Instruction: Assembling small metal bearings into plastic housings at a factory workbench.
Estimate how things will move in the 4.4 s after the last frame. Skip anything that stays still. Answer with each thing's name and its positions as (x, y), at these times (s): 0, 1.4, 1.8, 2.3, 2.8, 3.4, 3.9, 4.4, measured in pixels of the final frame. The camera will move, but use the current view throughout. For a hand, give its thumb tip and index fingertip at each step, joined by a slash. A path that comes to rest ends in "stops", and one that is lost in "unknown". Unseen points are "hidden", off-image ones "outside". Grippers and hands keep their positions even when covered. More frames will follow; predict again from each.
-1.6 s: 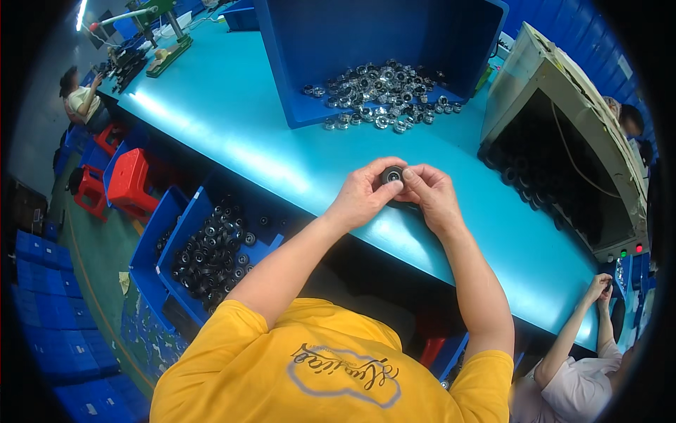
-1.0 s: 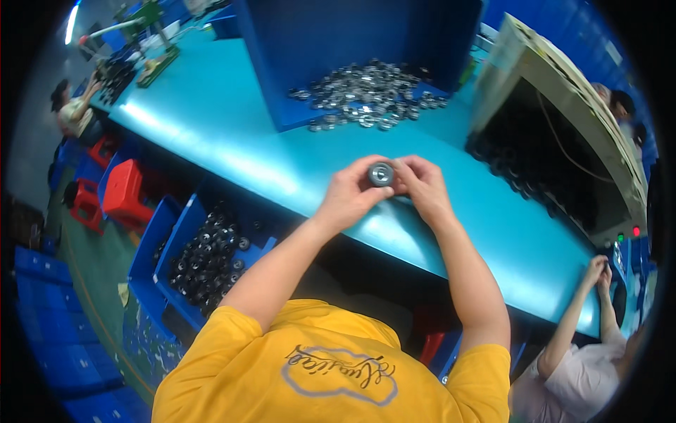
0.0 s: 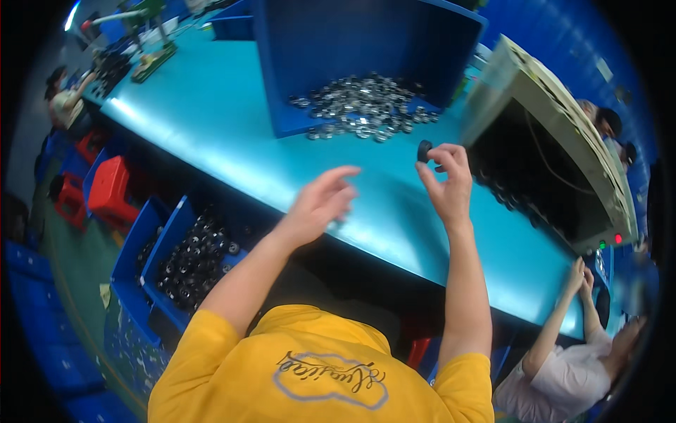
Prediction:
black ring housing: (425, 151) (354, 178) (355, 183) stops
shiny metal bearing: hidden (391, 145) (386, 168) (379, 175) (372, 184) stops
left hand: (343, 194)/(351, 177) (346, 168)/(361, 163) (372, 197)/(363, 172) stops
right hand: (421, 168)/(430, 158) (389, 148)/(392, 138) (382, 178)/(385, 161) (376, 186)/(377, 166) (367, 195)/(366, 178) (368, 197)/(364, 181) (362, 200)/(359, 180) (363, 200)/(361, 179)

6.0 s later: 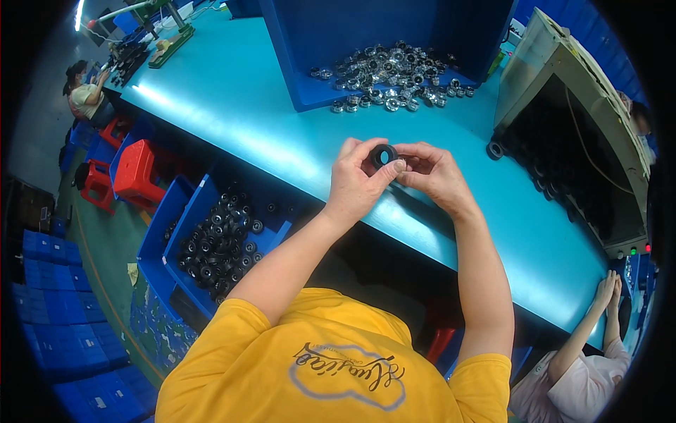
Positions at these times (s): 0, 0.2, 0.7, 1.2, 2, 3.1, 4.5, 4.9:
shiny metal bearing: (401, 165) (397, 162) (402, 150) (396, 153) (390, 156) (389, 155) (383, 159) (381, 154)
left hand: (400, 166)/(386, 144) (381, 149)/(385, 135) (352, 134)/(382, 133) (359, 137)/(384, 133) (376, 148)/(390, 144) (378, 145)/(391, 139) (387, 157)/(389, 143) (384, 149)/(385, 139)
right hand: (398, 177)/(392, 152) (398, 173)/(395, 147) (401, 161)/(401, 140) (393, 166)/(399, 145) (388, 165)/(396, 150) (389, 157)/(392, 147) (394, 162)/(388, 150) (391, 157)/(384, 145)

